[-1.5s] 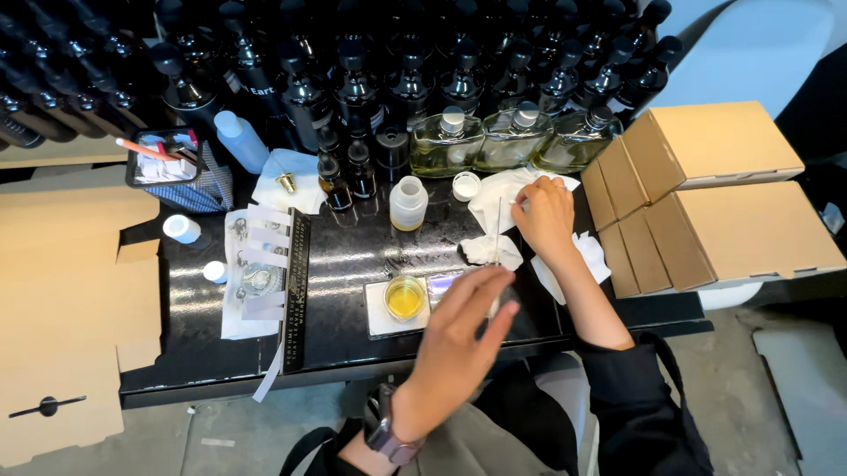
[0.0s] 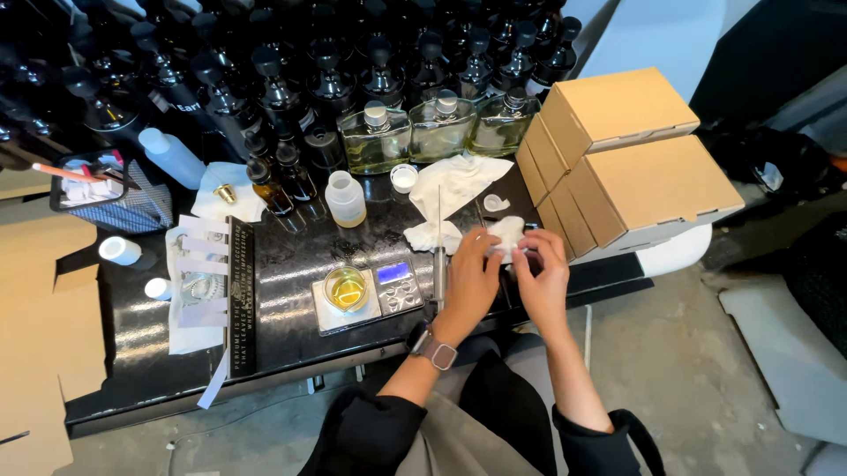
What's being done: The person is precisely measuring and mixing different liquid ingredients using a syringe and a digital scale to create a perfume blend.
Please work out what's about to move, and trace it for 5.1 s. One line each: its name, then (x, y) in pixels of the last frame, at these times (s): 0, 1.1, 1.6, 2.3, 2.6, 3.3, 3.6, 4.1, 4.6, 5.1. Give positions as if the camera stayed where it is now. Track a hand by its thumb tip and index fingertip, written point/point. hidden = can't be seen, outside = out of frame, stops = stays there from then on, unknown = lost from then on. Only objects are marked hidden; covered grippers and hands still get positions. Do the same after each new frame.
small glass beaker of yellow liquid: (347, 290) (347, 290) (347, 290) (347, 290) (347, 290) (353, 295) (445, 304) (788, 220) outside hidden
small crumpled white tissue: (507, 238) (500, 274) (500, 265) (475, 236) (475, 236) (475, 236) (475, 236) (475, 236) hidden hidden
small white magnetic stir bar: hidden hidden hidden (498, 254) (397, 281) (381, 285) (497, 265) (750, 221) outside hidden
left hand: (501, 249)/(499, 243) (500, 264)/(501, 256) (493, 260)/(498, 253) (453, 302)/(435, 270) (376, 326)/(298, 285) (378, 309)/(344, 277) (449, 323)/(433, 276) (776, 251)/(786, 176) outside unknown
right hand: (516, 250)/(519, 246) (508, 270)/(508, 261) (505, 271)/(511, 269) (502, 260)/(506, 255) (399, 285)/(400, 279) (378, 305)/(366, 265) (449, 329)/(457, 272) (763, 258)/(812, 190) outside unknown

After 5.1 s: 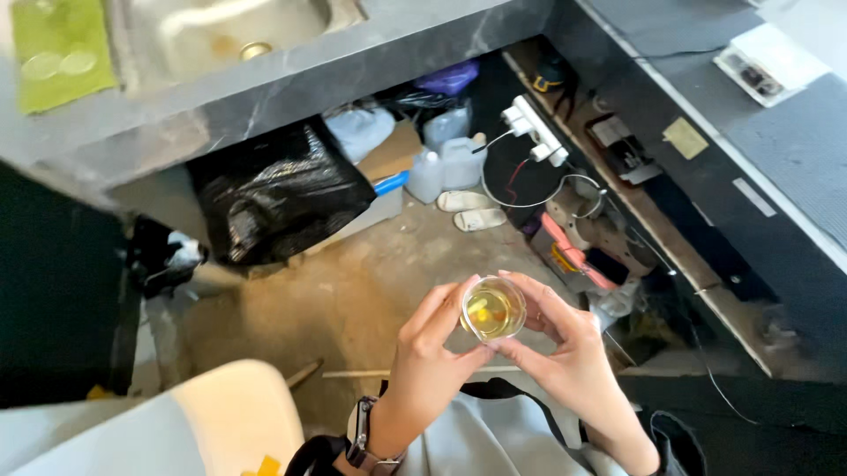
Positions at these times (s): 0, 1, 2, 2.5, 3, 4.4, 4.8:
small glass beaker of yellow liquid: (492, 309) (734, 53) (815, 33) stops
small white magnetic stir bar: (478, 307) (718, 62) (799, 46) (800, 45) (800, 45) hidden hidden
left hand: (499, 336)/(478, 282) (707, 87)/(738, 41) (769, 42)/(818, 23) (786, 61)/(814, 27) (790, 55)/(813, 32) stops
right hand: (489, 343)/(503, 278) (716, 70)/(756, 38) (797, 50)/(838, 30) (786, 77)/(805, 76) (759, 101)/(768, 100) (757, 104)/(762, 109) (757, 104)/(761, 108)

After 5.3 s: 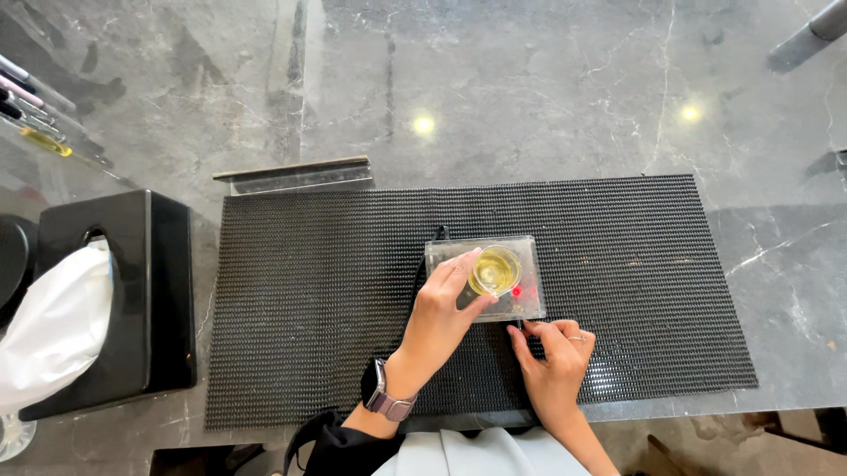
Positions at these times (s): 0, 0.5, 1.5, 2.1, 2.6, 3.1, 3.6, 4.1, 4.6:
left hand: (493, 299)/(479, 252) (436, 289)/(423, 246) outside outside outside outside outside outside outside
right hand: (514, 327)/(525, 334) (409, 464)/(418, 400) outside outside outside outside outside outside outside

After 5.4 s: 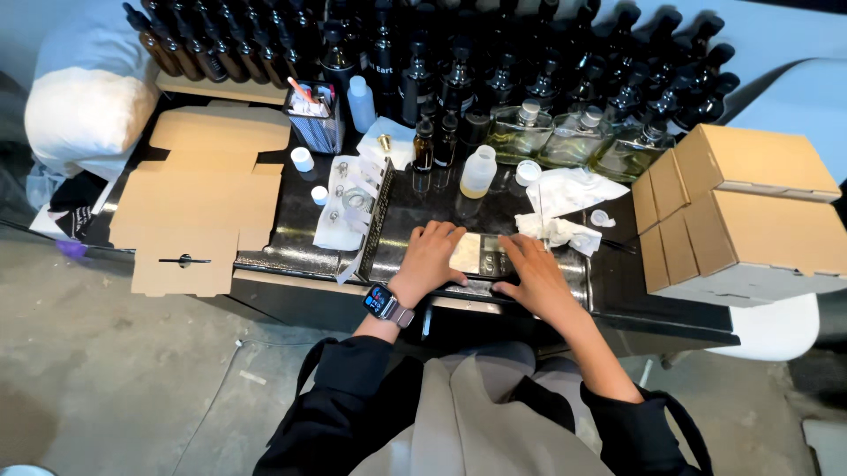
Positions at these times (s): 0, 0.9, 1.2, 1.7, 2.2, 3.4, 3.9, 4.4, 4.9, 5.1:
small crumpled white tissue: (578, 237) (578, 237) (578, 237) (578, 237) (578, 237) (578, 237) (564, 244) (567, 237) (472, 257) (474, 250)
digital pocket scale: (478, 255) (437, 223) (439, 200) (431, 199) stops
open translucent plastic bottle: (478, 172) (476, 171) (492, 163) stops
small empty clear glass perfume bottle: (355, 200) (355, 200) (355, 200) (355, 200) hidden (490, 271) (483, 266) (477, 270) (466, 277) (465, 278)
left hand: (464, 286)/(464, 231) (443, 249)/(447, 204) (443, 226)/(448, 179) (461, 234)/(464, 190) (364, 196)/(342, 188) (495, 278)/(487, 250) (495, 280)/(482, 245) (486, 289)/(475, 255) (477, 284)/(473, 271) (475, 284)/(472, 274)
right hand: (500, 289)/(501, 241) (463, 178)/(487, 151) (483, 174)/(504, 145) (483, 167)/(513, 131) (443, 188)/(449, 160) (482, 284)/(482, 250) (578, 239)/(566, 231) (575, 238)/(568, 230) (472, 259)/(470, 259) (475, 250)/(476, 254)

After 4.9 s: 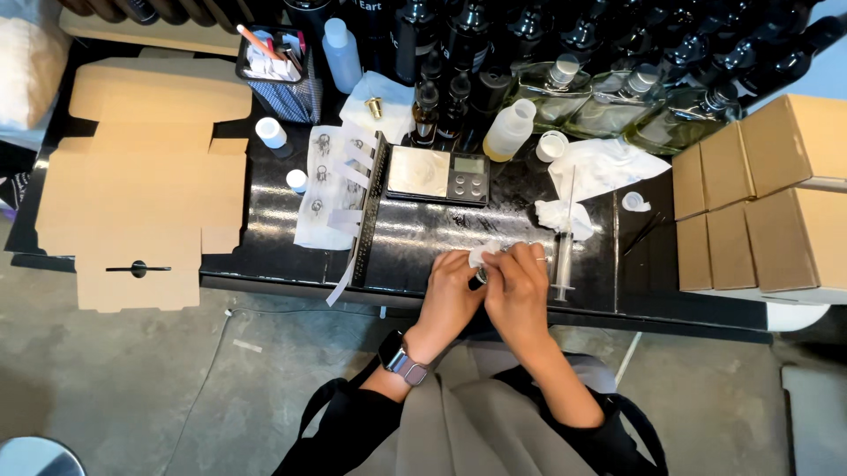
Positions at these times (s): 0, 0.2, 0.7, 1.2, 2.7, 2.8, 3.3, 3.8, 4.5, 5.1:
small crumpled white tissue: (486, 253) (489, 244) (503, 270) (479, 251) (595, 264) (595, 264) (595, 264) (595, 264) hidden hidden
small empty clear glass perfume bottle: (478, 274) (477, 275) (490, 268) (495, 268) (491, 254) (491, 254) (491, 254) hidden hidden hidden
left hand: (491, 282)/(486, 268) (488, 282)/(485, 272) (490, 286)/(488, 251) (495, 288)/(485, 268) (532, 304)/(494, 246) (556, 331)/(528, 278) (825, 414)/outside outside unknown
right hand: (488, 261)/(486, 262) (492, 249)/(493, 255) (510, 270)/(502, 276) (492, 250)/(482, 255) (558, 304)/(576, 275) (576, 315)/(595, 281) outside outside unknown

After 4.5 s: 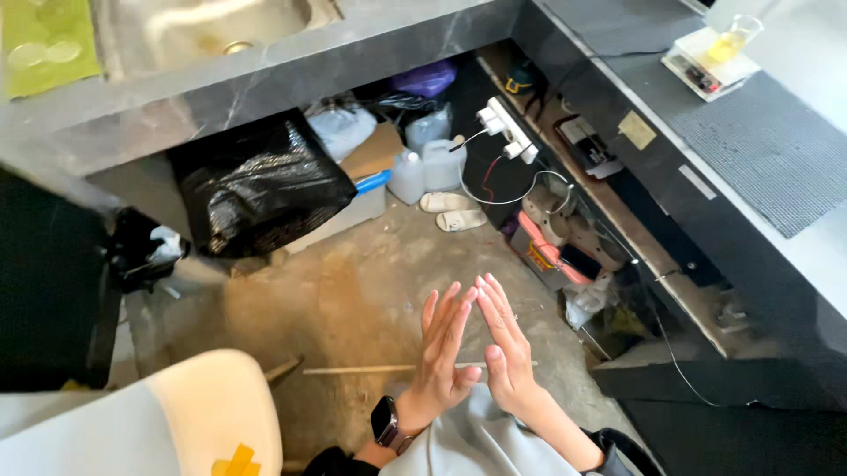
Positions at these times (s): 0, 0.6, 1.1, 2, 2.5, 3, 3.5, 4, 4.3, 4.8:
small glass beaker of yellow liquid: (729, 44) (729, 44) (729, 44) (744, 47) (741, 51) (741, 51) (747, 35) (684, 44) (605, 63) (458, 190)
left hand: (474, 374)/(467, 302) (530, 154)/(549, 135) (636, 80)/(649, 59) (743, 58)/(750, 31) (740, 61)/(743, 41) (740, 61)/(743, 41) (748, 43)/(750, 28) (687, 55)/(687, 26) (610, 73)/(605, 39) (480, 194)/(445, 181)
right hand: (493, 350)/(478, 296) (561, 156)/(558, 136) (675, 104)/(675, 98) (707, 105)/(707, 109) (709, 98)/(705, 104) (708, 95)/(712, 101) (745, 45)/(775, 32) (685, 48)/(701, 30) (610, 72)/(610, 48) (478, 201)/(448, 171)

